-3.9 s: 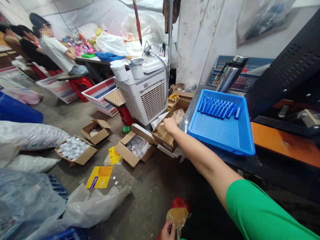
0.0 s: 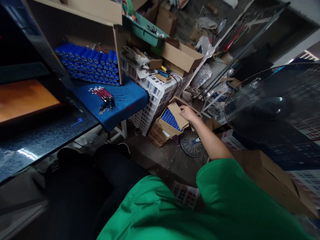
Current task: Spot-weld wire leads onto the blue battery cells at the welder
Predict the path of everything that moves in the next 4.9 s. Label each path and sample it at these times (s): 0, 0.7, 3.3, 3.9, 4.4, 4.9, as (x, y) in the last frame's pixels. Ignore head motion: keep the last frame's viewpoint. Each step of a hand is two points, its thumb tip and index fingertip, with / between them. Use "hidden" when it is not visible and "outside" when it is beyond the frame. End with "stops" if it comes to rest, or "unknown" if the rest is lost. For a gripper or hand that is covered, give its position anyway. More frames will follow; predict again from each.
folded cardboard divider: (178, 115) (81, 205) hidden hidden hidden hidden
right hand: (179, 114)/(178, 111) (82, 200)/(84, 189) unknown

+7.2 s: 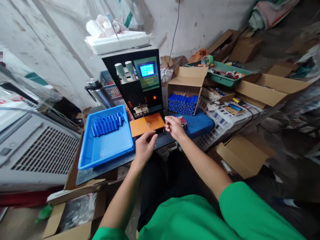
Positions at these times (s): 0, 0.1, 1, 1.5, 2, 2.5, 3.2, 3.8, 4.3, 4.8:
wire lead: (163, 128) (160, 132) (148, 136) (146, 126) (147, 125) (149, 123) (149, 119) (146, 118) stops
blue battery cell: hidden hidden hidden hidden (115, 121) (140, 124) (144, 122) stops
left hand: (157, 136)/(156, 133) (160, 135)/(159, 134) (146, 136)/(146, 138) (119, 129)/(120, 121) (121, 123)/(118, 116) (146, 124)/(143, 121) (150, 122)/(149, 122) stops
right hand: (164, 116)/(167, 120) (160, 120)/(163, 123) (149, 134)/(151, 136) (148, 125)/(149, 127) (148, 124)/(149, 126) (150, 121)/(152, 123) (150, 117)/(151, 119) (146, 117)/(147, 119) stops

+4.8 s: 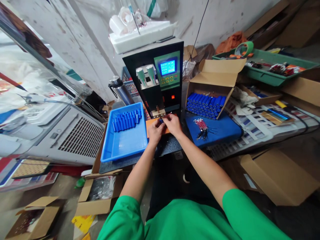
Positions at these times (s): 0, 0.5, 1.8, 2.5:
wire lead: (163, 118) (164, 120) (164, 125) (168, 121)
left hand: (165, 122)/(165, 120) (166, 122)/(165, 122) (164, 128)/(164, 129) (166, 129)/(166, 121)
right hand: (163, 117)/(164, 119) (165, 120)/(168, 123) (165, 125)/(166, 126) (169, 119)/(170, 122)

